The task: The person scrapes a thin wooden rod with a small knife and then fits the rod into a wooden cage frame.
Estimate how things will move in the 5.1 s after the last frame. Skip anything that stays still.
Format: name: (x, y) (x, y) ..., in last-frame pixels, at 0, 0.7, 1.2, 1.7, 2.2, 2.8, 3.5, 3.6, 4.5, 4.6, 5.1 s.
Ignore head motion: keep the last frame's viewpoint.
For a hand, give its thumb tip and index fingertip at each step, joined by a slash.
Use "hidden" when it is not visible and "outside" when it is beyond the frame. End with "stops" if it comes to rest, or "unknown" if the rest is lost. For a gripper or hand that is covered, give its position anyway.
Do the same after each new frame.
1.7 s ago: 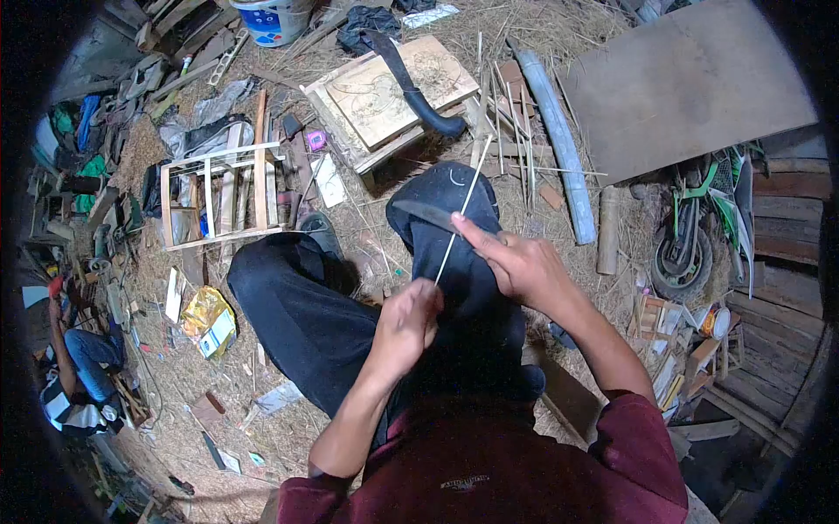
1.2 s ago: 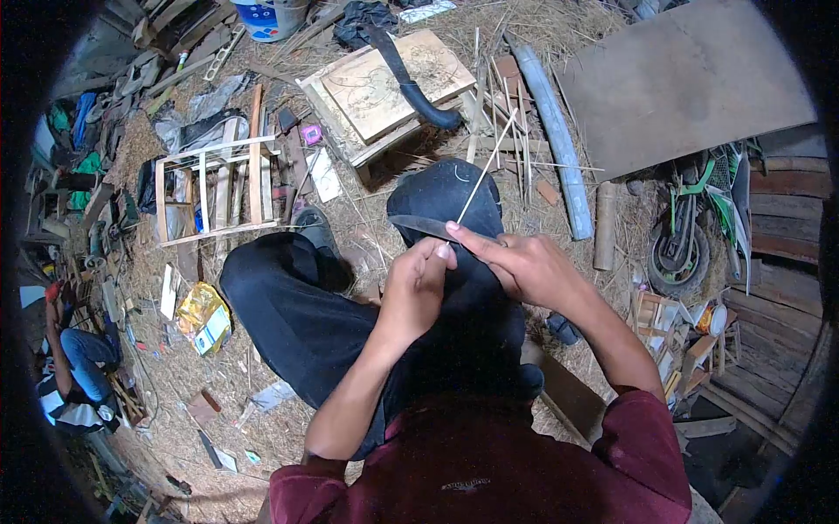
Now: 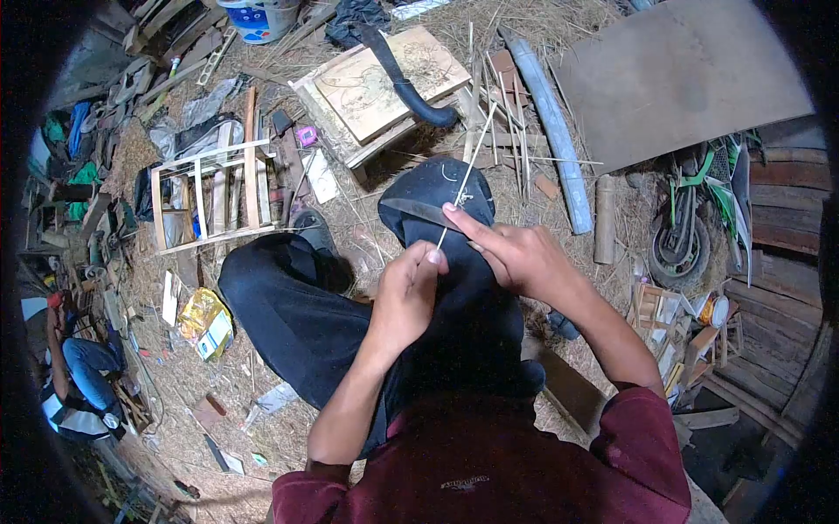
thin wooden rod: (465, 181) (462, 193) (440, 252) (456, 221) (464, 189) (444, 212) (440, 281) (444, 280) (450, 227) (450, 229) (452, 241)
small knife with black handle: (435, 215) (431, 230) (446, 202) (441, 217) (432, 228) (418, 247) (462, 186) (545, 158) (432, 233) (430, 237) (531, 168)
left hand: (435, 253)/(440, 273) (426, 266)/(431, 287) (405, 319)/(411, 339) (425, 292)/(432, 312) (433, 258)/(438, 283) (413, 288)/(423, 313) (405, 351)/(412, 371) (404, 355)/(411, 374) (421, 301)/(429, 306) (418, 308)/(425, 313) (422, 308)/(429, 311)
right hand: (486, 248)/(452, 210) (481, 261)/(447, 223) (486, 241)/(463, 198) (483, 249)/(458, 211) (481, 255)/(448, 220) (473, 261)/(436, 236) (504, 224)/(493, 180) (541, 196)/(543, 153) (477, 257)/(450, 224) (478, 258)/(450, 223) (530, 212)/(533, 169)

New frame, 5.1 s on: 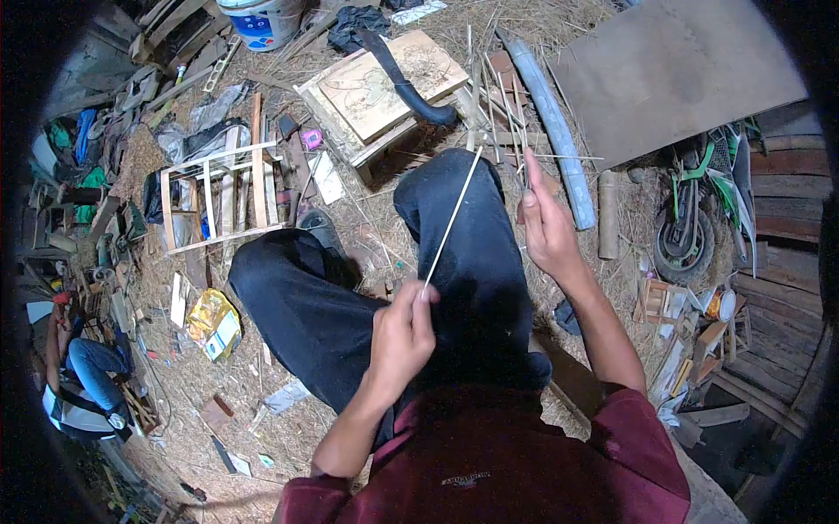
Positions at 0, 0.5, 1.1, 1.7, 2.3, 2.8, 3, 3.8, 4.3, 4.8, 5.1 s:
thin wooden rod: (451, 225) (459, 197) (445, 235) (434, 253) (450, 216) (434, 272) (446, 247) (449, 238) (452, 233) (424, 285) (472, 220)
small knife with black handle: (524, 155) (434, 213) (433, 225) (530, 169) (436, 208) (460, 166) (491, 175) (449, 205) (448, 206) (478, 173) (473, 195)
left hand: (424, 291)/(430, 295) (430, 269)/(435, 264) (412, 313)/(418, 311) (403, 331)/(413, 342) (423, 289)/(432, 308) (400, 346)/(409, 363) (412, 322)/(419, 329) (407, 326)/(412, 317) (437, 255)/(449, 267) (411, 317)/(418, 333) (459, 249)/(464, 266)
right hand: (525, 196)/(527, 155) (474, 240)/(450, 208) (473, 248)/(452, 217) (540, 189)/(530, 169) (477, 240)/(452, 203) (497, 209)/(483, 164) (504, 211)/(500, 164) (488, 235)/(468, 199) (489, 237)/(465, 202) (508, 216)/(497, 172) (505, 230)/(498, 186)

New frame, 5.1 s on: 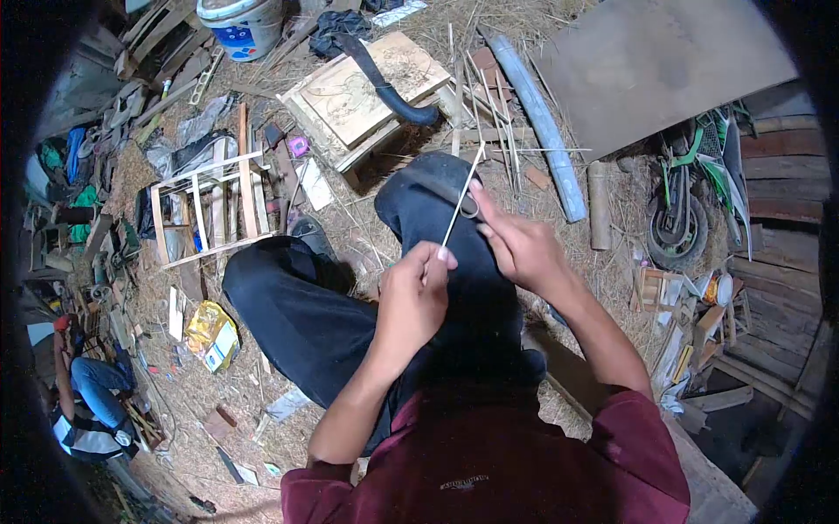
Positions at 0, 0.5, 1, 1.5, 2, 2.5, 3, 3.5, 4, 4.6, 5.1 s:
thin wooden rod: (454, 220) (437, 225) (421, 266) (410, 259) (432, 255) (400, 283) (436, 249) (403, 279) (428, 255) (438, 240) (406, 291)
small knife with black handle: (454, 195) (418, 212) (419, 210) (476, 185) (428, 205) (454, 173) (435, 197) (456, 171) (434, 195) (432, 203) (448, 171)
left hand: (442, 249)/(448, 266) (429, 247)/(432, 264) (410, 291)/(417, 311) (399, 288)/(409, 310) (420, 280)/(429, 304) (385, 320)/(393, 342) (421, 270)/(431, 295) (391, 313)/(400, 336) (417, 281)/(425, 301) (426, 270)/(432, 283) (391, 330)/(402, 340)
right hand: (488, 228)/(477, 185) (467, 239)/(433, 205) (460, 235)/(437, 199) (486, 212)/(483, 164) (472, 233)/(446, 197) (481, 206)/(469, 163) (471, 229)/(451, 191) (481, 206)/(471, 164) (472, 222)/(451, 185) (472, 234)/(447, 195) (476, 208)/(464, 166)

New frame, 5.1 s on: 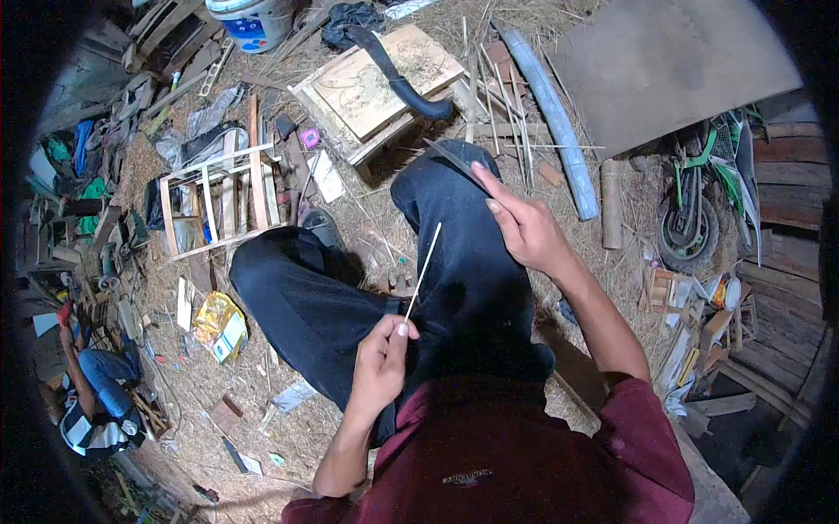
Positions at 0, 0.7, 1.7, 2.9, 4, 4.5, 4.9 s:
thin wooden rod: (418, 288) (432, 270) (416, 255) (426, 167) (453, 159) (442, 220) (444, 223)
small knife with black handle: (464, 168) (436, 213) (467, 130) (405, 231) (424, 223) (439, 203) (440, 209)
left hand: (402, 327)/(413, 338) (412, 310)/(419, 319) (405, 301)/(421, 304) (411, 248)/(414, 249) (420, 255)/(424, 252) (399, 323)/(405, 319) (397, 323)/(405, 322)
right hand: (491, 206)/(480, 163) (476, 238)/(453, 200) (440, 165)/(439, 171) (462, 254)/(423, 230) (479, 248)/(442, 220) (483, 236)/(456, 202) (481, 243)/(459, 209)

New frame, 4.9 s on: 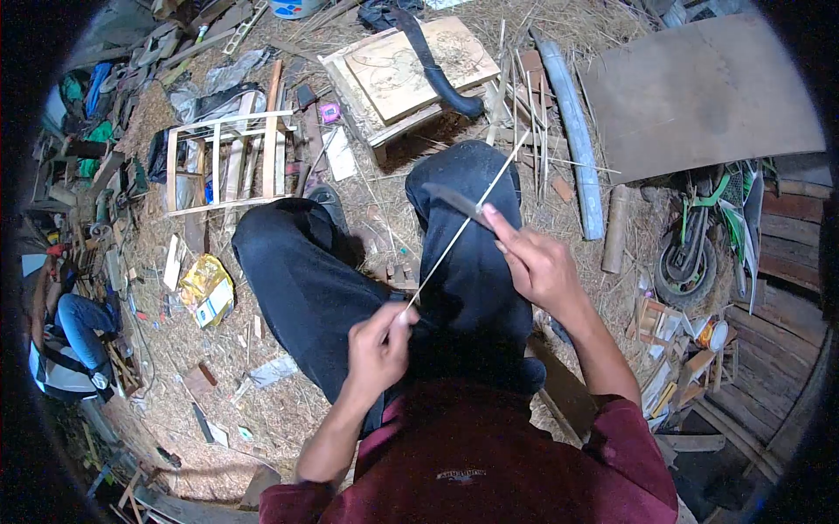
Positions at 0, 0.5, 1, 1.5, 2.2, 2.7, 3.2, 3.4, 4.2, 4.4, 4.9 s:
thin wooden rod: (467, 220) (483, 211) (517, 167) (466, 238) (485, 187) (491, 201) (491, 208) (510, 166) (480, 226) (495, 208) (502, 191)
small knife with black handle: (467, 206) (477, 197) (469, 216) (485, 195) (456, 222) (475, 210) (476, 203) (464, 222) (488, 195) (486, 205) (477, 210)
left hand: (403, 316)/(411, 316) (430, 304)/(437, 317) (458, 246)/(463, 252) (398, 322)/(404, 337) (432, 281)/(440, 302) (431, 294)/(435, 309) (437, 303)/(439, 313) (458, 251)/(462, 262) (426, 311)/(437, 322) (443, 294)/(454, 303) (460, 257)/(465, 276)
right hand: (502, 247)/(488, 209) (512, 238)/(497, 201) (508, 251)/(488, 215) (509, 238)/(500, 200) (505, 259)/(474, 219) (516, 248)/(495, 210) (513, 245)/(496, 203) (507, 258)/(482, 220) (517, 239)/(506, 198) (512, 249)/(502, 207) (509, 251)/(496, 207)

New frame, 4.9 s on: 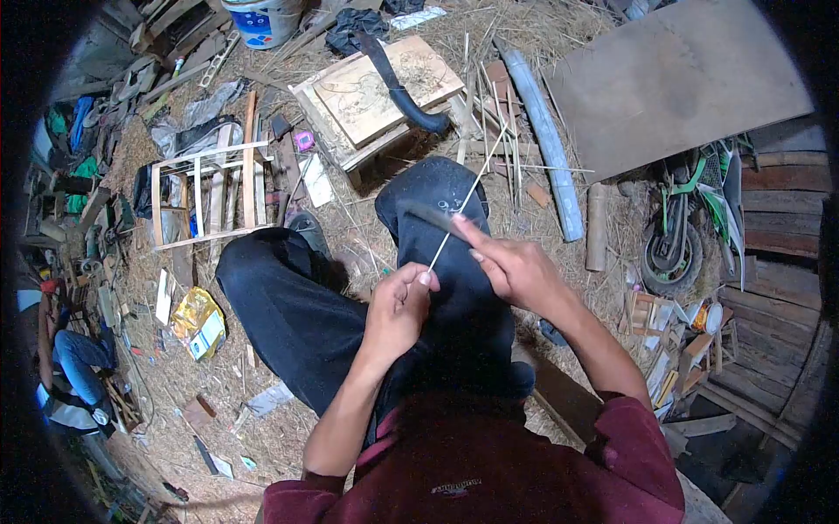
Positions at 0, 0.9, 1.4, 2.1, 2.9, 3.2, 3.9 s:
thin wooden rod: (465, 202) (463, 202) (469, 189) (420, 280) (424, 210) (422, 211) (441, 172)
small knife with black handle: (443, 223) (439, 222) (429, 233) (437, 218) (472, 140) (466, 129) (402, 246)
left hand: (430, 269)/(437, 287) (422, 280)/(426, 286) (427, 261)/(431, 264) (373, 361)/(381, 371) (392, 299)/(409, 317) (401, 305)/(418, 318) (415, 262)/(423, 268)
right hand: (479, 259)/(460, 217) (476, 256)/(455, 218) (479, 262)/(448, 226) (482, 248)/(462, 211) (438, 175)/(433, 178) (432, 170)/(430, 172) (460, 272)/(423, 239)

